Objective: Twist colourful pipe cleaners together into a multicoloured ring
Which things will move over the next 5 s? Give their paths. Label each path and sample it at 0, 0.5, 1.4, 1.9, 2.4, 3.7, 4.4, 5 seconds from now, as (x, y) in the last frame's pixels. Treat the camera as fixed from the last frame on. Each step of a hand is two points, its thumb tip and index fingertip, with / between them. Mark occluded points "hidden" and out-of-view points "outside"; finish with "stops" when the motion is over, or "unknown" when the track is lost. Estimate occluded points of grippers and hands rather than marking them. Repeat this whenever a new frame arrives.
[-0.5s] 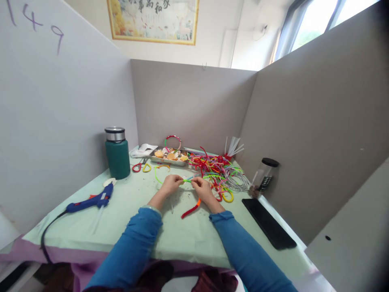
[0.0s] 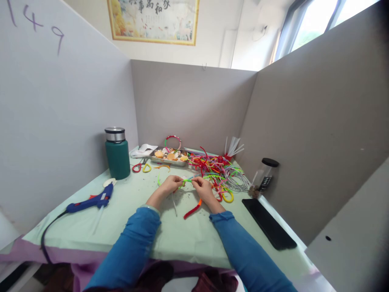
lime green pipe cleaner: (161, 184) (176, 194) (177, 187) (178, 183) (172, 176) (160, 187) (179, 193) (181, 191)
left hand: (186, 183)/(185, 186) (182, 184)/(183, 184) (185, 179)/(183, 185) (182, 176)/(182, 183) (185, 178)/(182, 186) (185, 183)/(186, 184) stops

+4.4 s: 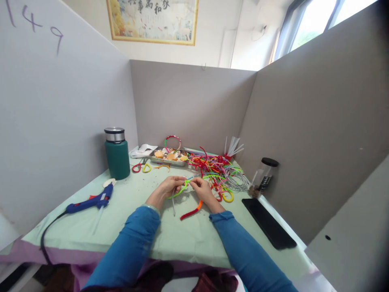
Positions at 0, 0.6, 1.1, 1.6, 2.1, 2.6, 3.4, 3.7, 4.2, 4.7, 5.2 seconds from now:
lime green pipe cleaner: (179, 193) (181, 191) (179, 186) (171, 176) (171, 174) (175, 173) (163, 178) (180, 189) (180, 192) (184, 189) (181, 188)
left hand: (186, 183)/(187, 180) (185, 184)/(187, 183) (186, 179)/(183, 188) (185, 178)/(183, 187) (186, 179)/(183, 185) (186, 182)/(189, 180) (185, 183)/(187, 182) (186, 184)/(186, 185) (187, 185)/(187, 182) (184, 186)/(187, 183) (187, 184)/(187, 186)

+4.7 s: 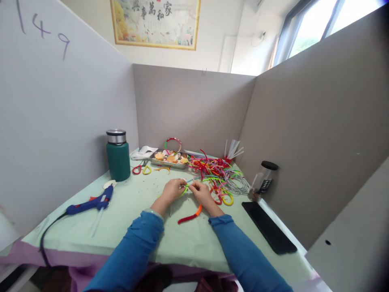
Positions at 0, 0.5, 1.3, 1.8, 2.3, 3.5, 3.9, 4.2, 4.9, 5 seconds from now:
lime green pipe cleaner: (184, 191) (181, 191) (171, 180) (172, 177) (183, 182) (179, 198) (180, 199) (181, 196) (176, 190) (173, 187)
left hand: (184, 188)/(187, 186) (187, 186)/(187, 188) (186, 180)/(185, 190) (187, 181)/(187, 182) (186, 186)/(188, 184) (188, 185)/(184, 190) (188, 189)/(188, 191) (184, 189)/(186, 187) (187, 186)/(186, 190) (187, 186)/(185, 191)

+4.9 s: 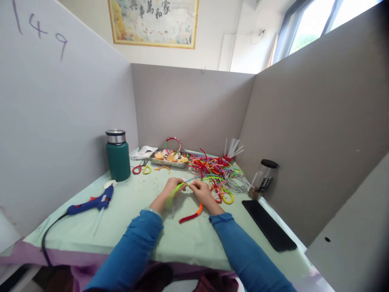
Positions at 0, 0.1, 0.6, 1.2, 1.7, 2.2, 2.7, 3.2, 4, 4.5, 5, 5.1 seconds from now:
lime green pipe cleaner: (176, 190) (173, 186) (173, 179) (175, 174) (186, 182) (183, 189) (179, 201) (179, 199) (188, 183) (181, 177) (186, 185) (186, 184)
left hand: (187, 185)/(186, 189) (187, 185)/(186, 190) (187, 184)/(184, 192) (186, 183)/(187, 181) (185, 183)/(188, 182) (187, 184)/(186, 187) (188, 184)/(185, 191) (187, 185)/(187, 184) (187, 186)/(186, 186) (187, 184)/(184, 190) stops

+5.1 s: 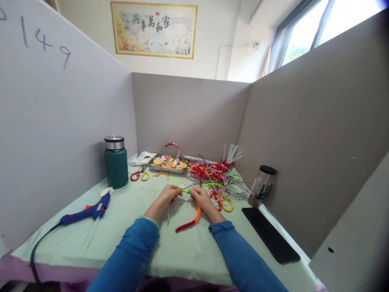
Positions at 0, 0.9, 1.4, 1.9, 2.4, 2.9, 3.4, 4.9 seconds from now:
headband wrapped in red, orange and green pipe cleaners: (199, 213) (199, 216) (200, 212) (200, 212) (200, 212) (201, 203) (186, 177) (184, 173)
lime green pipe cleaner: (185, 191) (180, 188) (182, 178) (185, 186) (186, 188) (189, 184) (182, 185) (184, 184)
left hand: (184, 189)/(181, 195) (187, 191)/(181, 195) (183, 187)/(182, 187) (183, 191)/(188, 189) (185, 189)/(188, 190) (184, 184)/(187, 183) (175, 178)/(174, 178) (180, 179)/(180, 178)
right hand: (192, 190)/(192, 199) (190, 194)/(190, 198) (193, 191)/(194, 196) (193, 191)/(194, 197) (193, 190)/(196, 196) (198, 184)/(193, 190) (191, 192)/(188, 191) (184, 186)/(181, 185)

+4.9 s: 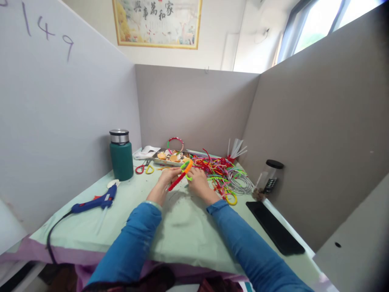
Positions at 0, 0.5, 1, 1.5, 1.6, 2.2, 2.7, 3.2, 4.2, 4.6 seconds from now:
headband wrapped in red, orange and green pipe cleaners: (188, 167) (205, 204) (204, 208) (203, 208) (203, 208) (203, 208) (204, 208) (204, 208) stops
lime green pipe cleaner: (188, 178) (191, 201) (189, 204) (189, 203) (189, 203) (189, 201) (190, 202) (191, 192) (187, 175) (185, 180)
left hand: (184, 173)/(185, 173) (190, 188)/(189, 189) (192, 190)/(188, 191) (192, 189)/(190, 190) (192, 189)/(190, 190) (191, 188)/(190, 188) (192, 188)/(189, 188) (192, 188)/(190, 185) (191, 187)/(187, 190) (191, 186)/(186, 191)
right hand: (188, 180)/(185, 179) (194, 185)/(193, 185) (192, 188)/(190, 189) (193, 189)/(191, 188) (193, 189)/(192, 187) (193, 188)/(192, 188) (192, 188)/(192, 189) (193, 187)/(192, 189) (193, 188)/(192, 191) (191, 190)/(190, 191)

